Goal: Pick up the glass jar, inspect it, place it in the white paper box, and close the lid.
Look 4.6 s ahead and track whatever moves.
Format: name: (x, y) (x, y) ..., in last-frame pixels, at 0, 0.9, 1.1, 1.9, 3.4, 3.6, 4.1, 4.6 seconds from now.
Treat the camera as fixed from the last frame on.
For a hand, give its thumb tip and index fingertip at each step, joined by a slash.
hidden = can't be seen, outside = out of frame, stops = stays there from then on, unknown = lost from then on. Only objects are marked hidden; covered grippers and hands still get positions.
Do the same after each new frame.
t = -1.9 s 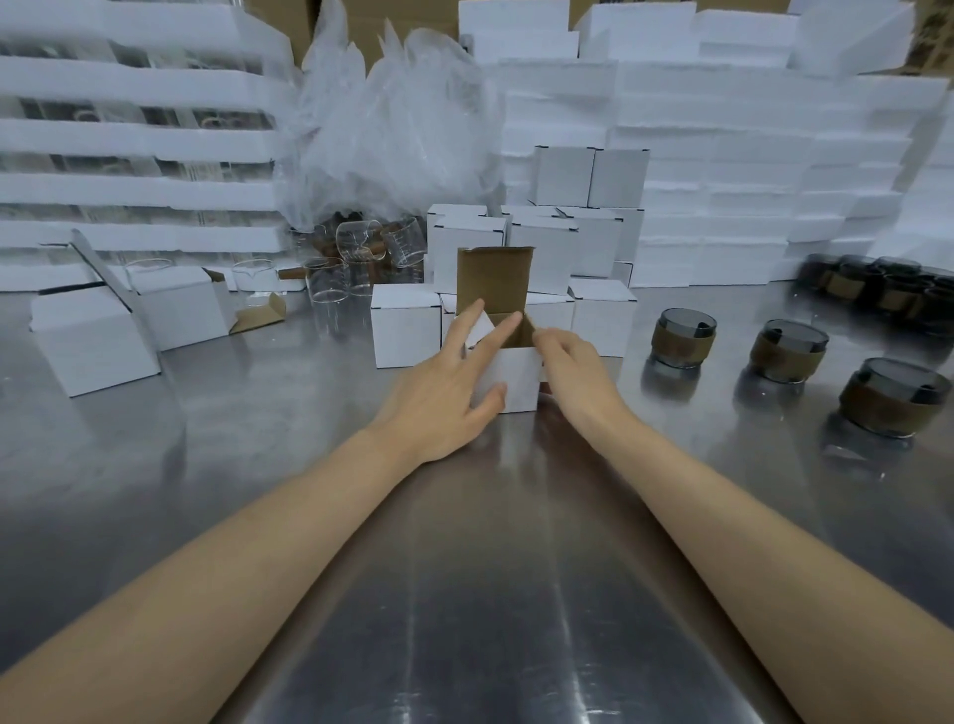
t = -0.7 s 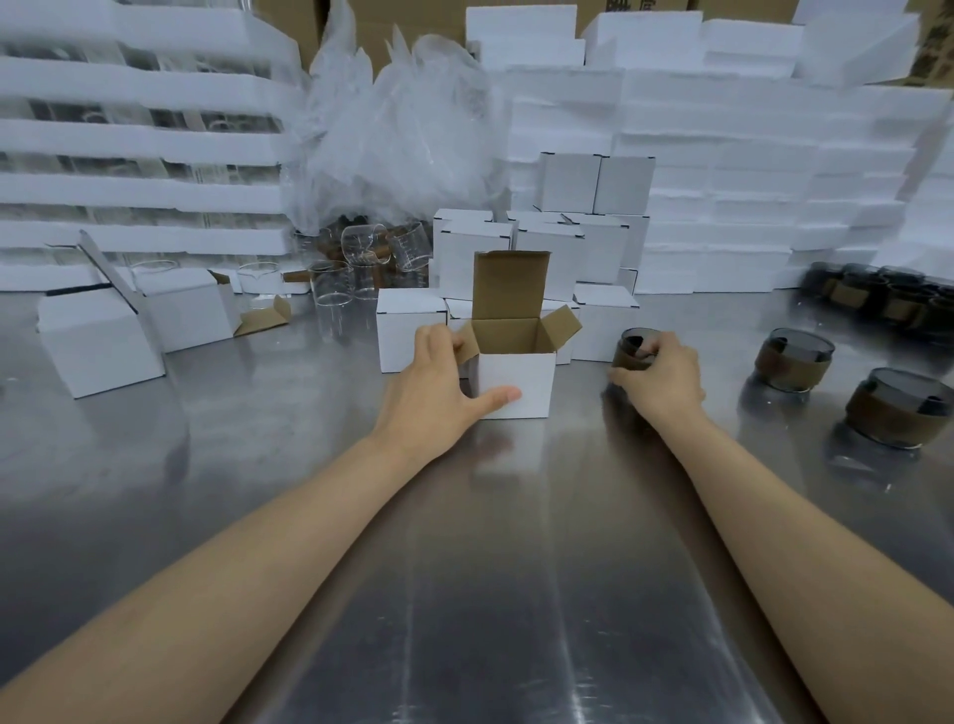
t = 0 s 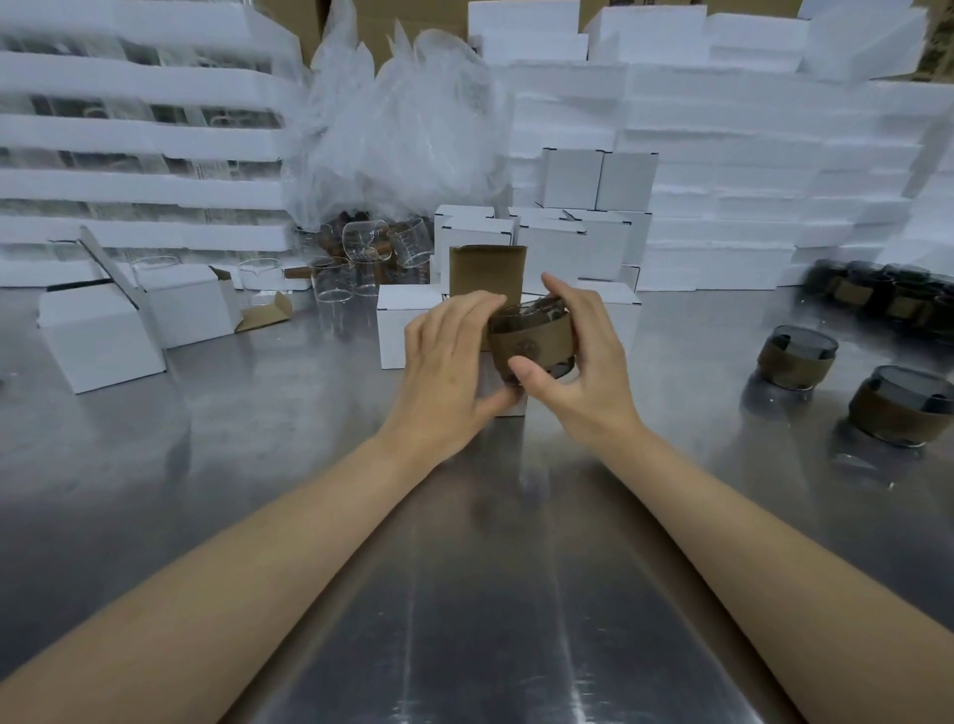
glass jar with brown band: (532, 339) (503, 329) (507, 320) (517, 321) (526, 324) (511, 321) (516, 308) (519, 319)
left hand: (518, 369)/(493, 294) (523, 356)/(468, 267) (512, 347)/(470, 271) (498, 338)/(494, 277) (500, 359)/(484, 290) (503, 365)/(478, 284) (526, 357)/(476, 264) (494, 356)/(496, 278)
right hand: (515, 350)/(542, 278) (473, 368)/(520, 269) (476, 358)/(533, 260) (498, 352)/(532, 278) (512, 351)/(548, 283) (498, 361)/(533, 290) (562, 307)/(534, 270) (529, 328)/(541, 266)

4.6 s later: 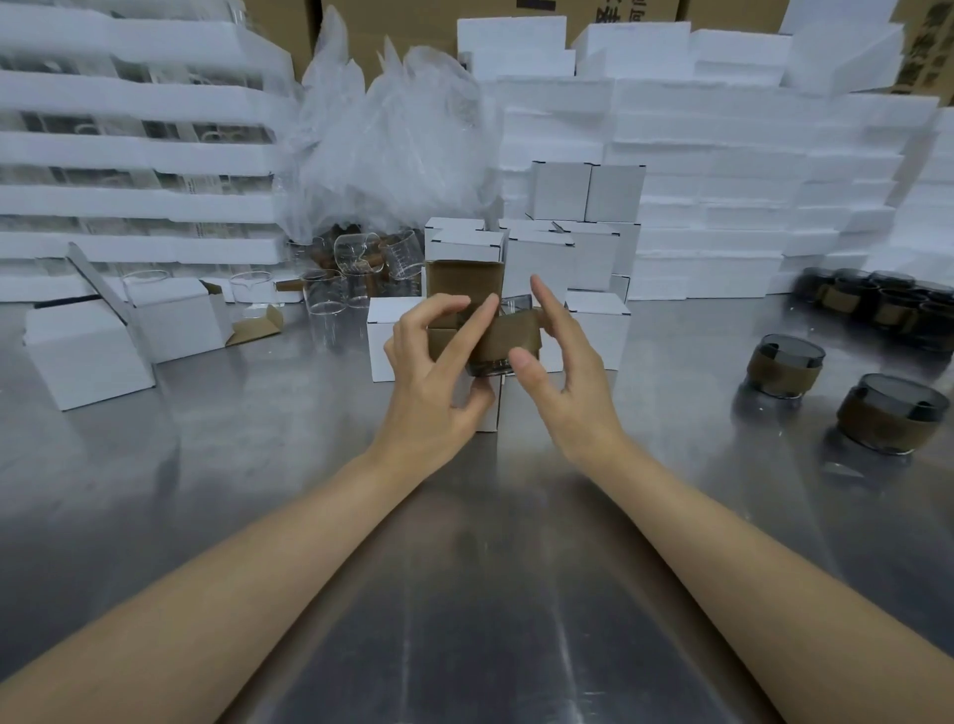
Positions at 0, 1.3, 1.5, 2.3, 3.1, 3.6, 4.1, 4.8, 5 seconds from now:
white paper box: (471, 391) (471, 391) (471, 391) (486, 404) (500, 406) (494, 406) (489, 403) (574, 392) (658, 380)
glass jar with brown band: (504, 334) (502, 329) (503, 323) (478, 359) (499, 376) (495, 374) hidden hidden hidden
left hand: (483, 369)/(483, 292) (492, 359)/(462, 290) (471, 350)/(436, 288) (450, 355)/(444, 338) (461, 353)/(484, 338) (457, 344)/(485, 340) (471, 352)/(484, 356) (463, 349)/(487, 345) (466, 354)/(490, 353)
right hand: (516, 342)/(528, 279) (516, 320)/(519, 278) (518, 326)/(528, 308) (495, 358)/(496, 365) (513, 360)/(497, 327) (514, 339)/(502, 334) (507, 352)/(485, 348) (580, 396)/(576, 365) (675, 370)/(657, 347)

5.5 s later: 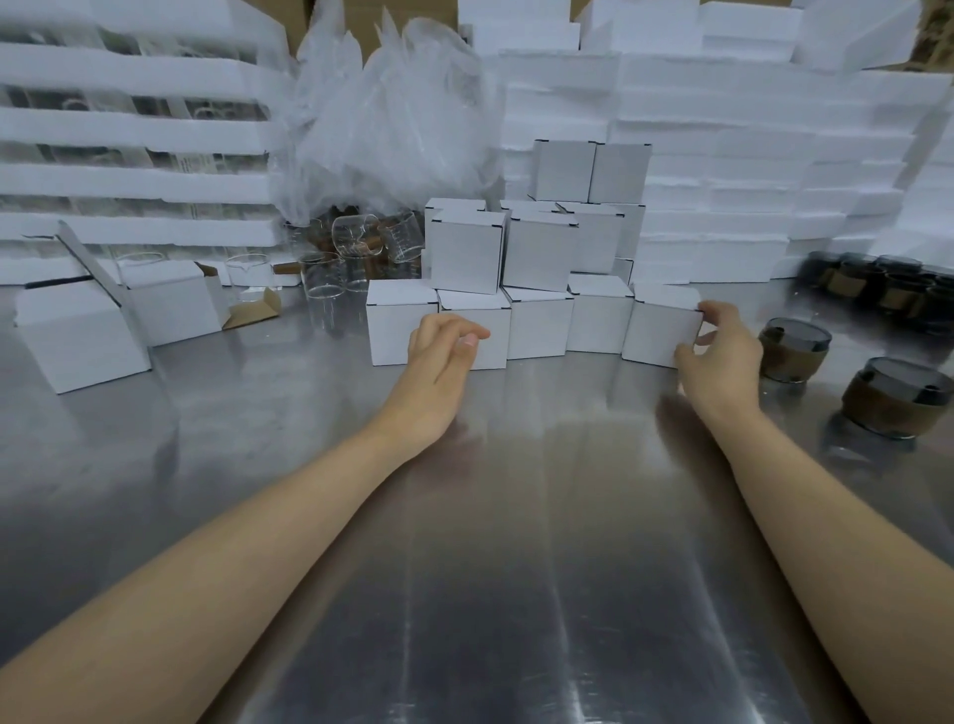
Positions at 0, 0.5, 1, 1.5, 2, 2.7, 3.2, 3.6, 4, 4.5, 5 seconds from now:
white paper box: (174, 302) (174, 302) (174, 302) (178, 285) (203, 279) (208, 297) (488, 362) (531, 368) stops
glass jar with brown band: (793, 351) (793, 351) (793, 351) (793, 351) (793, 351) (793, 351) (793, 351) (793, 351) (793, 351) (777, 345) (590, 363)
left hand: (468, 334)/(495, 340) (384, 328)/(400, 311) (231, 313)/(200, 261) (189, 320)/(175, 279) (221, 313)/(186, 240) (215, 289)/(215, 268) (440, 281)/(425, 302) (483, 334)/(486, 368) (467, 325)/(458, 306) (494, 338)/(468, 297) (507, 356)/(465, 306)
right hand: (694, 346)/(705, 304) (606, 347)/(578, 339) (546, 392)/(538, 413) (549, 391)/(536, 410) (548, 394)/(535, 410) (550, 390)/(534, 407) (568, 329)/(554, 335) (556, 311)/(563, 311) (609, 321)/(588, 318) (710, 366)/(737, 322) (584, 366)/(579, 322)

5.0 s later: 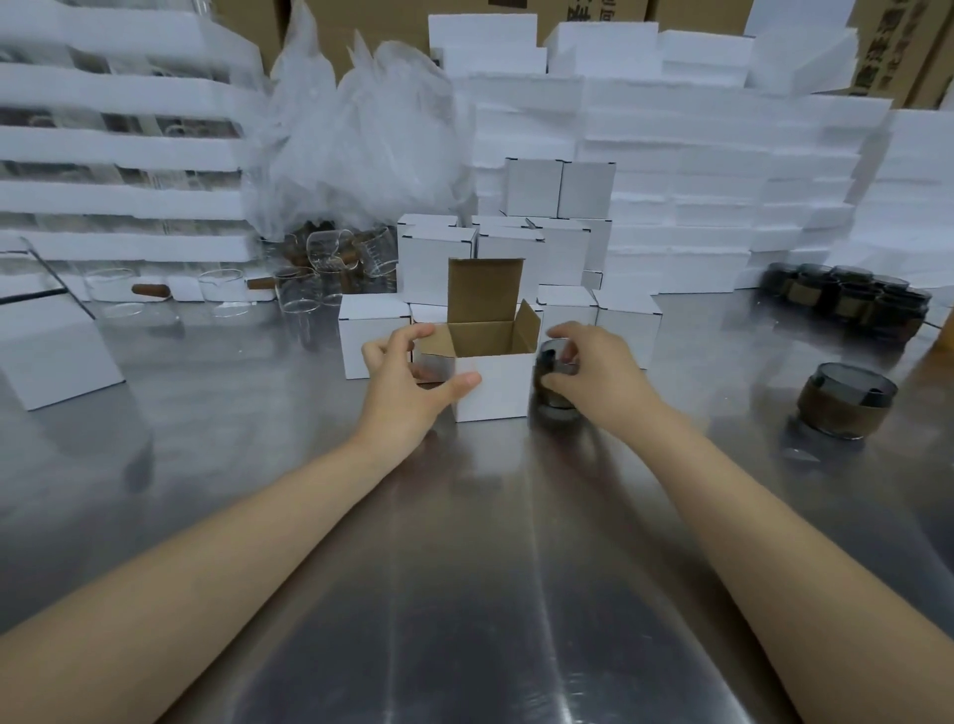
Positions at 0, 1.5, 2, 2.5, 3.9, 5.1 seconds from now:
white paper box: (490, 376) (486, 398) stops
glass jar with brown band: (558, 373) (467, 339) (469, 332) (479, 325) (486, 332) (496, 320)
left hand: (476, 367)/(435, 319) (488, 376)/(437, 282) (486, 372)/(452, 293) (485, 359)/(449, 286) (475, 361)/(442, 277) (480, 358)/(454, 280)
right hand: (553, 376)/(548, 334) (445, 374)/(485, 285) (463, 376)/(490, 282) (466, 366)/(504, 275) (496, 369)/(509, 287) (493, 360)/(518, 281)

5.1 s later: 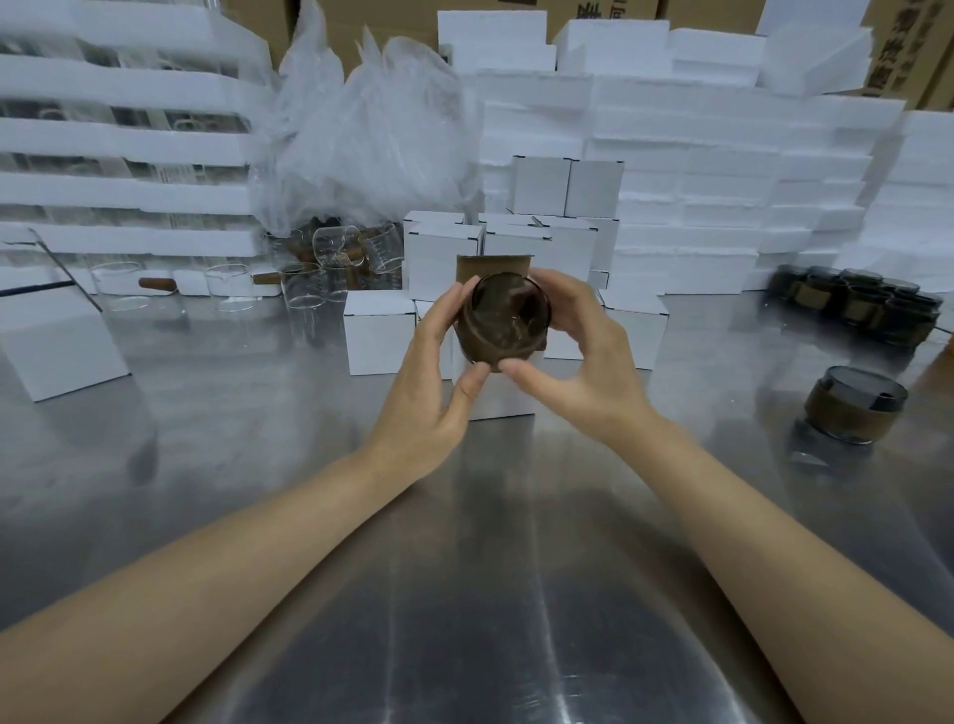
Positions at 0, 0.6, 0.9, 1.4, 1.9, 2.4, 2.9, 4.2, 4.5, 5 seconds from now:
glass jar with brown band: (502, 318) (496, 334) (499, 333) (500, 322) (502, 314) (498, 347) (518, 348) hidden hidden hidden
left hand: (485, 356)/(460, 277) (507, 363)/(473, 282) (514, 370)/(472, 284) (494, 366)/(464, 291) (478, 356)/(473, 331) (476, 362)/(479, 338) (484, 369)/(490, 341) (474, 351)/(478, 334) (466, 345)/(479, 352) (462, 349)/(483, 334)
right hand: (499, 358)/(525, 278) (533, 291)/(493, 356) (529, 283)/(518, 331) (530, 297)/(526, 307) (529, 314)/(518, 317) (531, 342)/(522, 349) (556, 329)/(548, 299) (503, 339)/(489, 330) (497, 349)/(477, 337) (512, 398)/(519, 352)

